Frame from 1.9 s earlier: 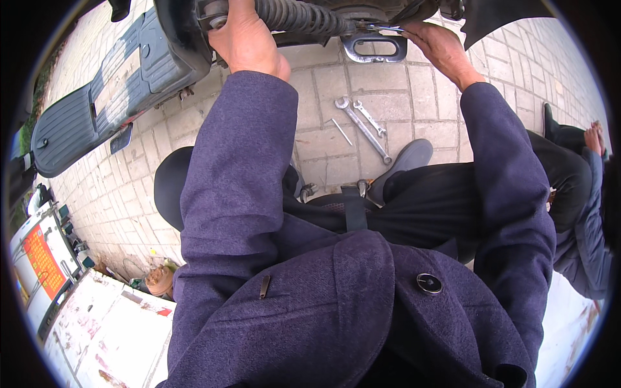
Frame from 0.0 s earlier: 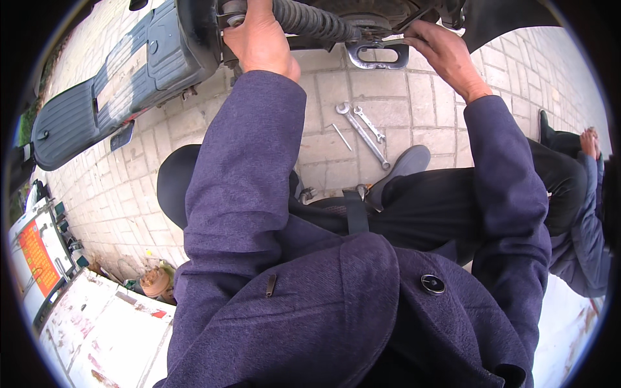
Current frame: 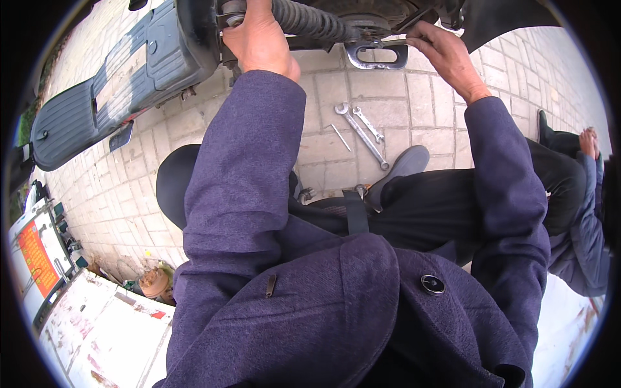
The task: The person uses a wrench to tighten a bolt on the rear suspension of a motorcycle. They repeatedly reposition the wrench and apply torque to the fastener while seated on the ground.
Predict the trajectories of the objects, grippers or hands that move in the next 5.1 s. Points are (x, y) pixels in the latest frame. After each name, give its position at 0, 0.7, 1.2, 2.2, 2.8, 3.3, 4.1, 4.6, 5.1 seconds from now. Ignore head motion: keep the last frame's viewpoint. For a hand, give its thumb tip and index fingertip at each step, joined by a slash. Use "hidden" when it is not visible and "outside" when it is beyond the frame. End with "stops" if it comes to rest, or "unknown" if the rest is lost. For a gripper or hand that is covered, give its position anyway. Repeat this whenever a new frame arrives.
right hand: (411, 39)/(415, 37) (411, 56)/(414, 52) (405, 48)/(407, 48) (406, 45)/(410, 43) (405, 45)/(409, 42) (404, 48)/(410, 50) (411, 44)/(414, 40) (407, 49)/(410, 47) (401, 50)/(406, 54)

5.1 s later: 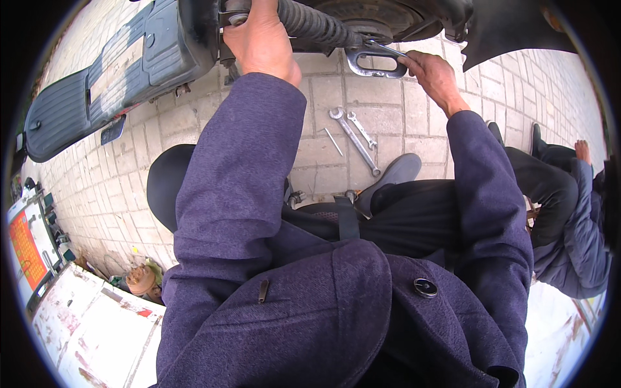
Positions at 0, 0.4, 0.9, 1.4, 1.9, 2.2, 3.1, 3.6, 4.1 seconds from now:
silver combination wrench: (393, 51) (397, 42) (383, 57) (366, 76) (408, 51) (401, 51) (394, 46) (377, 35) (394, 51)
right hand: (401, 59)/(405, 62) (408, 46)/(415, 42) (364, 40)/(359, 36) (372, 68)/(378, 64) (427, 53)/(420, 53) (422, 55)/(414, 55) (416, 49)/(406, 46) (385, 36)/(387, 33) (406, 43)/(406, 41)

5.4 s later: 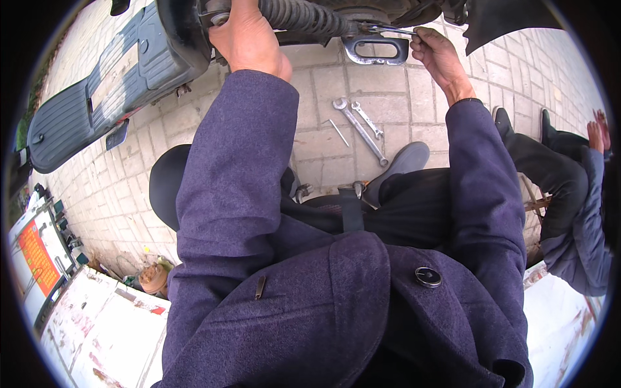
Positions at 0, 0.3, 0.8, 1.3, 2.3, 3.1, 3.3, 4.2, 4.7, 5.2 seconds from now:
silver combination wrench: (398, 31) (400, 31) (399, 25) (397, 33) (397, 27) (379, 25) (389, 26) (407, 39) (401, 34) (397, 31)
right hand: (420, 31)/(413, 31) (421, 30)/(412, 28) (418, 21)/(414, 22) (418, 32)/(410, 31) (411, 22)/(408, 17) (390, 22)/(393, 17) (396, 22)/(399, 17) (430, 38)/(421, 37) (422, 34)/(414, 33) (418, 27)/(411, 25)

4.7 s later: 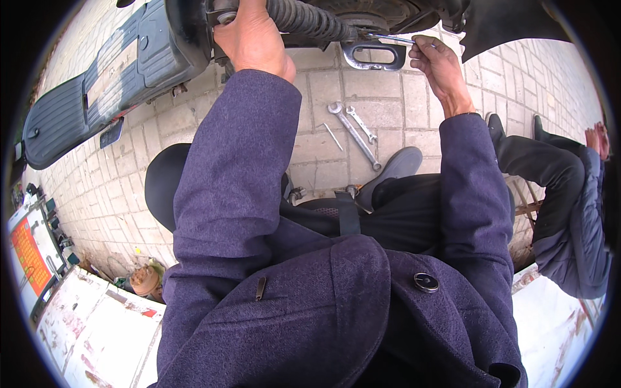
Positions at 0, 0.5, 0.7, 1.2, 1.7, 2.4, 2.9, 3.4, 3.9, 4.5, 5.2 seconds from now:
silver combination wrench: (399, 40) (395, 37) (386, 27) (368, 29) (397, 42) (388, 42) (387, 43) (390, 43) (391, 31) (349, 47) (396, 43)
right hand: (419, 41)/(412, 39) (415, 34)/(409, 32) (393, 19)/(395, 15) (371, 29)/(374, 24) (417, 38)/(411, 39) (413, 43)/(405, 42) (411, 47)/(400, 47) (413, 45)/(408, 43) (399, 25)/(400, 18) (356, 51)/(359, 44) (419, 44)/(410, 44)

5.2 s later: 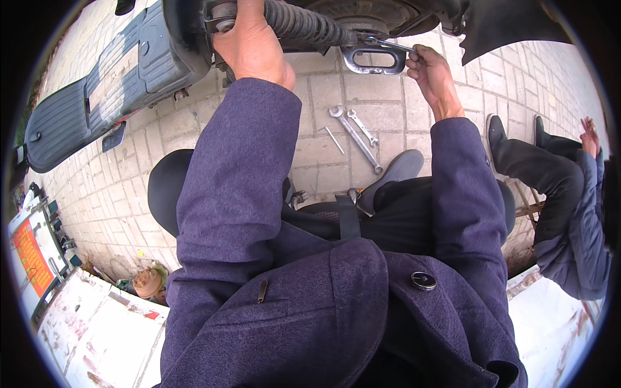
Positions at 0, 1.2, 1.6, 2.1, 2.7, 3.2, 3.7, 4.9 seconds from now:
silver combination wrench: (396, 47) (398, 46) (393, 46) (374, 32) (397, 38) (392, 46) (390, 45) (394, 49)
right hand: (419, 47)/(410, 47) (421, 48)/(414, 45) (416, 48)/(410, 46) (385, 28)/(387, 20) (413, 31)/(408, 33) (417, 47)/(408, 46) (414, 47)/(407, 44) (415, 49)/(405, 49)

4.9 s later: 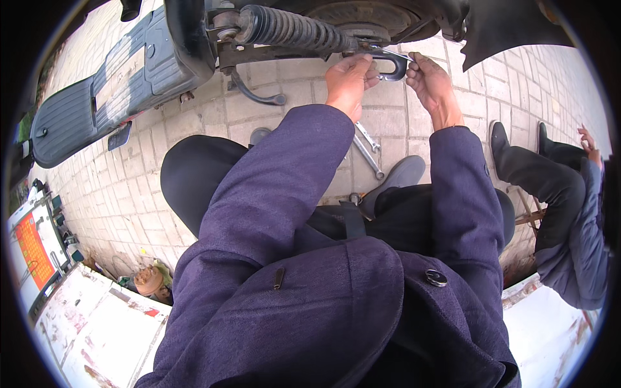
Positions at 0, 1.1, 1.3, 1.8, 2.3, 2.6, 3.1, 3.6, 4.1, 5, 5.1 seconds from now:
silver combination wrench: (396, 55) (397, 55) (398, 57) (405, 48) (367, 35) (377, 45) (385, 53) (396, 70) (389, 66) stops
left hand: (368, 56)/(368, 57) (378, 47)/(380, 52) (378, 48)/(378, 51) (372, 46)/(380, 51) (361, 40)/(373, 37) (362, 40)/(375, 37) (371, 52)/(378, 47) (378, 59)/(383, 58) stops
right hand: (417, 55)/(407, 55) (410, 59)/(409, 57) (409, 64)/(412, 59) (426, 51)/(431, 45) (375, 35)/(381, 22) (354, 36)/(364, 26) (388, 54)/(393, 53) (409, 81)/(408, 79) (400, 80)/(404, 77) stops

